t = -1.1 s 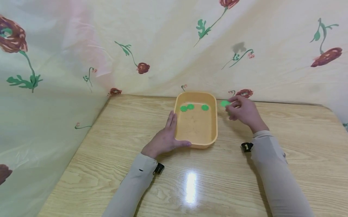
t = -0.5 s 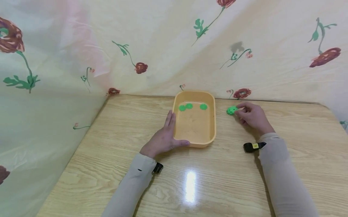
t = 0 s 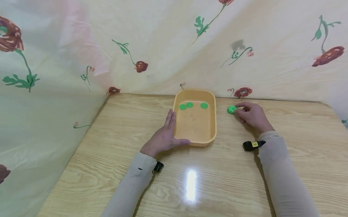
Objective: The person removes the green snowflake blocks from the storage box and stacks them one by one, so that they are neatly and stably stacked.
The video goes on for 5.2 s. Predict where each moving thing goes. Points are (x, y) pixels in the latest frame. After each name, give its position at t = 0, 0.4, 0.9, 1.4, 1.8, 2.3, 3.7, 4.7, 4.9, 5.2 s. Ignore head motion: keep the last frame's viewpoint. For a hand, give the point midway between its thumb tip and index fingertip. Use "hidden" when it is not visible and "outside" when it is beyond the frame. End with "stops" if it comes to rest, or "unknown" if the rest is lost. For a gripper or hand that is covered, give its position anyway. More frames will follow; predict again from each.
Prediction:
green snowflake block: (183, 107) (183, 107) (183, 107) (183, 107) (183, 107) (183, 107) (181, 108) (182, 96) (184, 93) (187, 88)
right hand: (240, 109) (240, 109) (240, 109) (240, 108) (238, 98) (222, 85) (187, 104) (190, 95) (191, 92) (194, 87)

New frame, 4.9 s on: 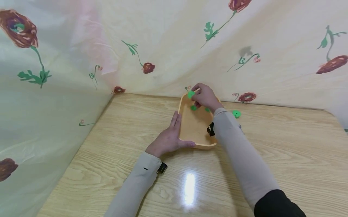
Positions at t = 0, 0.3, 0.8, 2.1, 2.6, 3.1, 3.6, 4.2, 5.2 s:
green snowflake block: (191, 95) (194, 90) (210, 89) (233, 106) (239, 111) stops
right hand: (197, 95) (200, 90) (216, 90) (242, 105) (247, 112) (245, 111) (245, 112) (246, 109) (214, 81)

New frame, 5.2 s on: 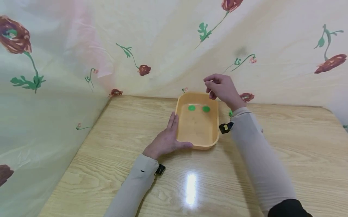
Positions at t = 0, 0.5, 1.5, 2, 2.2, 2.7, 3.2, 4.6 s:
green snowflake block: (192, 108) (192, 108) (190, 108) (188, 105) (189, 104) (191, 97) (194, 89) (220, 105)
right hand: (210, 82) (196, 100) (200, 110) (196, 107) (196, 106) (198, 104) (204, 89) (226, 105)

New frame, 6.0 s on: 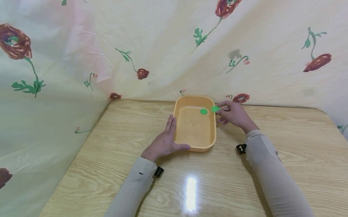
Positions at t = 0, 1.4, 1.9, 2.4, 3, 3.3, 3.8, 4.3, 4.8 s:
green snowflake block: (215, 109) (232, 112) stops
right hand: (223, 109) (240, 113) (239, 112) (239, 112) (239, 113) (240, 107) (236, 97) (226, 91) (214, 86)

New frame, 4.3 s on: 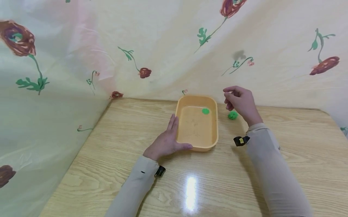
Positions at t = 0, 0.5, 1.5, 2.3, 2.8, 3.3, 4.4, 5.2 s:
green snowflake block: (206, 111) (206, 111) (206, 111) (186, 115) (184, 117) (183, 118) (188, 106) (188, 111)
right hand: (229, 92) (217, 87) (199, 101) (194, 115) (192, 116) (190, 118) (192, 107) (193, 112)

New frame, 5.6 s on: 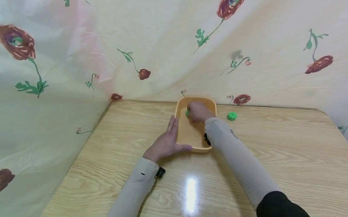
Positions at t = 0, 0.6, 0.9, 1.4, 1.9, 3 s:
green snowflake block: (188, 113) (187, 109) (186, 100) (206, 90) (230, 102) (232, 114)
right hand: (194, 113) (193, 112) (192, 101) (212, 91) (237, 102) (242, 113)

